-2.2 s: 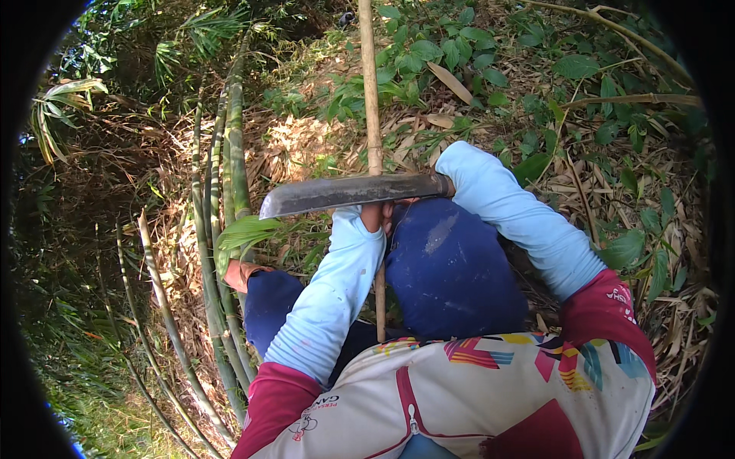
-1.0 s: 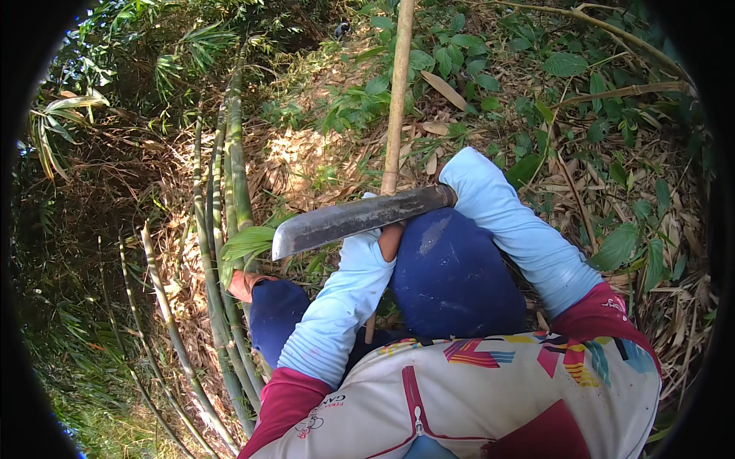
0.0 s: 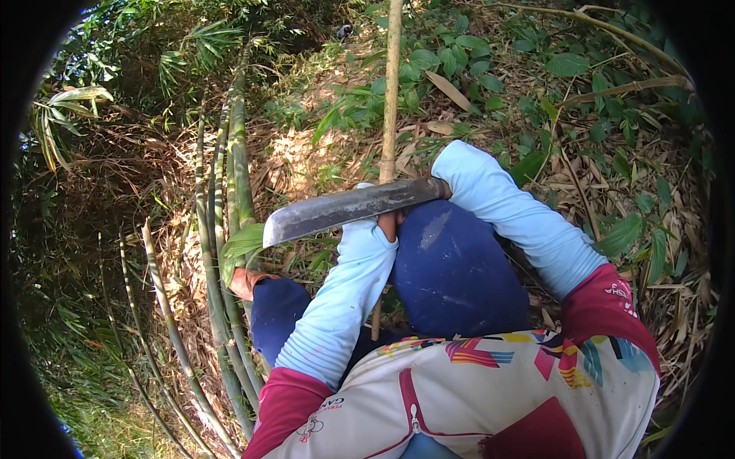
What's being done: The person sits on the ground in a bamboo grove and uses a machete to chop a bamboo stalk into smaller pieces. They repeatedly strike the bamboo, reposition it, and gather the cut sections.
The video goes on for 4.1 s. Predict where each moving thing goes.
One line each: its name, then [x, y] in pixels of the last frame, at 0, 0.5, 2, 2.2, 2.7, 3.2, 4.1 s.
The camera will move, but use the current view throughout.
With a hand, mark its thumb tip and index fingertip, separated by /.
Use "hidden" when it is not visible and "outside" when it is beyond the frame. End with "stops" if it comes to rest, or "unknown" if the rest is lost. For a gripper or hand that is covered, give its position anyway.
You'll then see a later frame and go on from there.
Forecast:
machete: [362, 205] [367, 214] [363, 213] [368, 213] [378, 200] [363, 206] [375, 204]
left hand: [394, 193]/[390, 199] [405, 198]/[391, 196] [379, 192]/[384, 207] [392, 196]/[387, 196] [384, 199]/[390, 208] [389, 187]/[392, 192] [399, 196]/[385, 188]
right hand: [435, 199]/[439, 185] [439, 200]/[442, 187] [433, 193]/[438, 182] [439, 199]/[441, 186] [453, 202]/[458, 189] [435, 194]/[439, 181] [449, 201]/[455, 190]

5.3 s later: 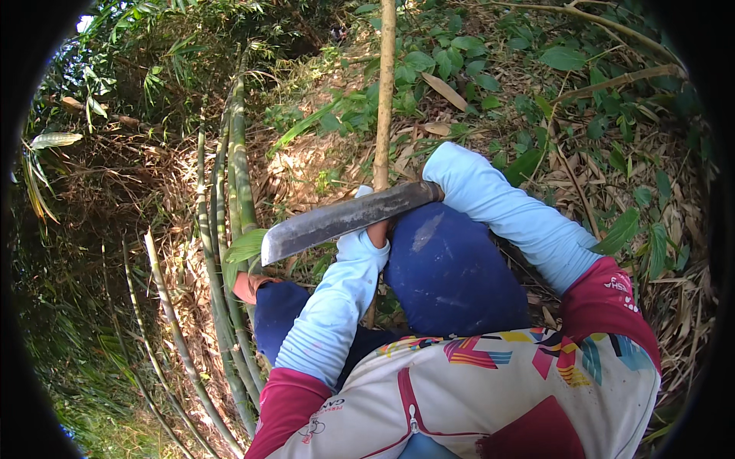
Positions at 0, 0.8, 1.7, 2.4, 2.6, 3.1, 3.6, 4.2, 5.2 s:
machete: [358, 215] [370, 205] [520, 159] [478, 310] [481, 316] [416, 322] stops
dry bamboo stick: [382, 143] [379, 143] [347, 181] [266, 249] [285, 254] [259, 233] [252, 217] [289, 180] [268, 305]
left hand: [387, 199]/[384, 200] [387, 209]/[382, 210] [355, 213]/[357, 183] [278, 252]/[270, 224] [298, 260]/[290, 230] [282, 268]/[276, 243] [285, 271]/[273, 248] [300, 281]/[284, 262] [234, 375]/[230, 376]
right hand: [437, 199]/[437, 188] [451, 204]/[448, 188] [536, 277]/[549, 221] [550, 343]/[544, 331] [558, 349]/[551, 334] [478, 425]/[443, 419] outside [348, 239]/[319, 210] [297, 258]/[293, 253]

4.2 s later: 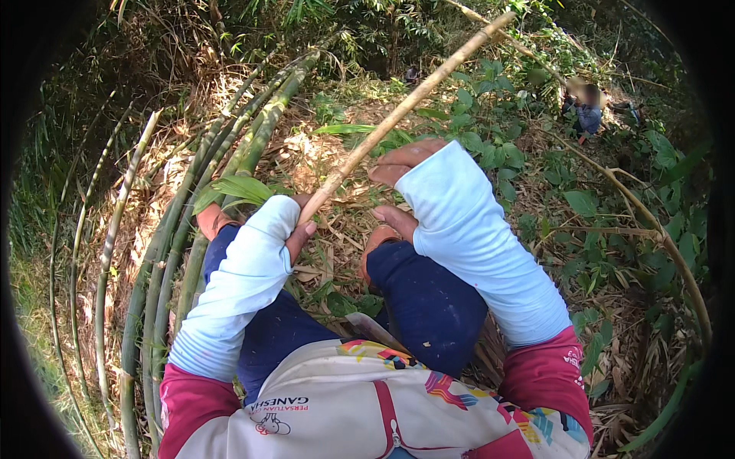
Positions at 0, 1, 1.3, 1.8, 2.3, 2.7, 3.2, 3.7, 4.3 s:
dry bamboo stick: [362, 151] [236, 242] [215, 193] [243, 239] [224, 231] [233, 245] [190, 221] [185, 252] [199, 218]
thin dry bamboo section: hidden hidden hidden hidden hidden hidden hidden [308, 210] [367, 156]
left hand: [312, 228]/[308, 207] [159, 282]/[155, 280] [136, 253]/[134, 252] [173, 286]/[173, 283] [163, 277]/[154, 279] [164, 296]/[160, 292] [162, 258]/[150, 263] [161, 271]/[137, 253] [211, 229]/[198, 235]
right hand: [387, 217]/[385, 183] [289, 219]/[287, 214] [282, 178]/[281, 173] [297, 219]/[297, 217] [282, 204]/[282, 199] [268, 224]/[273, 216] [267, 190]/[282, 175] [345, 203]/[368, 190] [343, 163]/[374, 160]

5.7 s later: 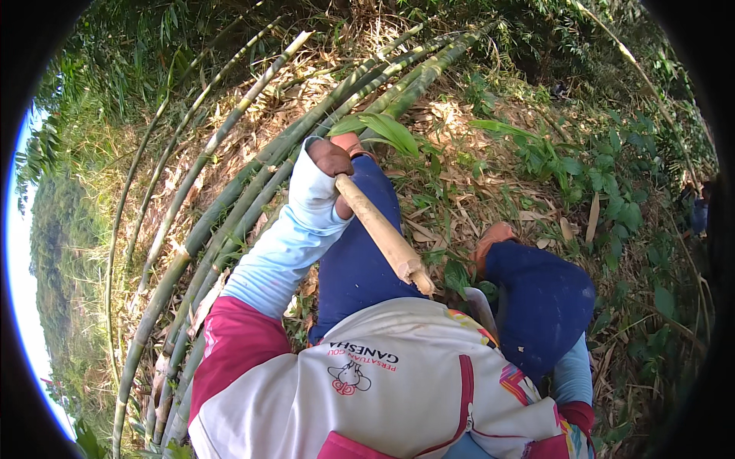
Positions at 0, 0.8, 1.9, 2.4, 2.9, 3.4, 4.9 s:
dry bamboo stick: [373, 224] [334, 125] [530, 248] [522, 258] [516, 264] [513, 251] [533, 260]
thin dry bamboo section: hidden [600, 282] hidden [630, 307] hidden hidden hidden
left hand: [365, 196]/[347, 171] [353, 138]/[347, 121] [473, 248]/[502, 227] [475, 254]/[502, 236] [500, 269]/[502, 258] [510, 265]/[513, 268] [524, 263]/[513, 274]
right hand: [543, 271]/[544, 272] [593, 292]/[596, 284] [605, 278]/[594, 272] [589, 269]/[577, 278] [564, 270]/[548, 282] [547, 248]/[527, 257] [578, 237]/[565, 245]

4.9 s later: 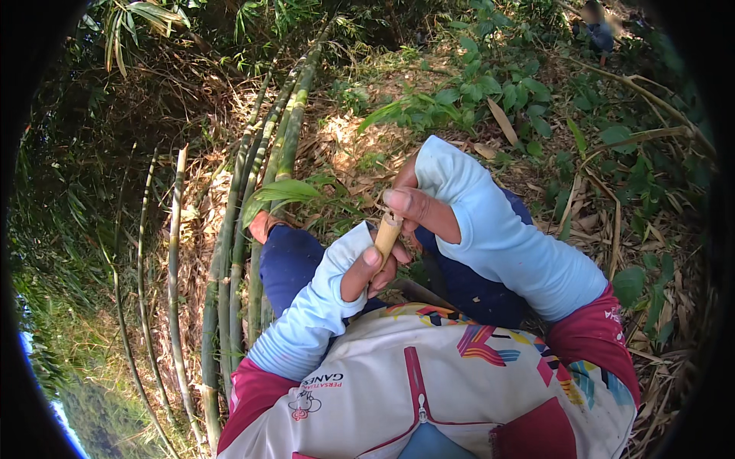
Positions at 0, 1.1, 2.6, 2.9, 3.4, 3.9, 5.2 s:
machete: [418, 293] [418, 293] [512, 33] [501, 19] [370, 13] [288, 249] [367, 62]
dry bamboo stick: [385, 239] [335, 222] [138, 308] [127, 315] [304, 159] [293, 190] [296, 184]
left hand: [376, 249]/[399, 253] [336, 214]/[328, 199] [85, 336]/[71, 292] [78, 325]/[68, 257] [309, 157]/[318, 157] [263, 203]/[300, 186] [296, 191]/[311, 185]
right hand: [392, 194]/[403, 204] [489, 288]/[486, 268] [535, 126]/[521, 89] [516, 114]/[505, 76] [432, 129]/[433, 99] [358, 193]/[338, 170] [416, 115]/[428, 109]

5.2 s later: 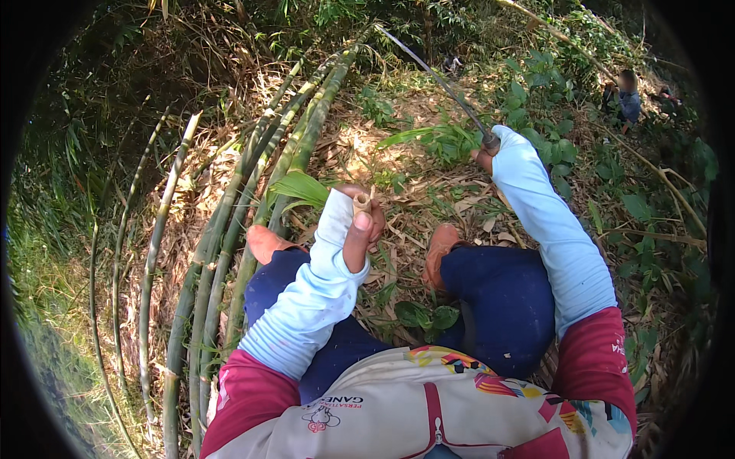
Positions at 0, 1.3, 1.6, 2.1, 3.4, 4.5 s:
machete: [446, 87] [332, 307] [337, 277] [472, 94] [331, 301] [357, 275]
dry bamboo stick: [363, 207] [388, 243] [387, 228] [354, 221] [388, 246] [359, 246]
left hand: [368, 218]/[374, 210] [391, 246]/[393, 238] [319, 237]/[379, 231] [379, 227]/[370, 227] [402, 270]/[393, 242] [401, 276]/[390, 274]
right hand: [478, 157]/[491, 155] [431, 249]/[432, 238] [439, 237]/[434, 224] [504, 161]/[514, 155] [438, 269]/[426, 250] [452, 217]/[451, 207]

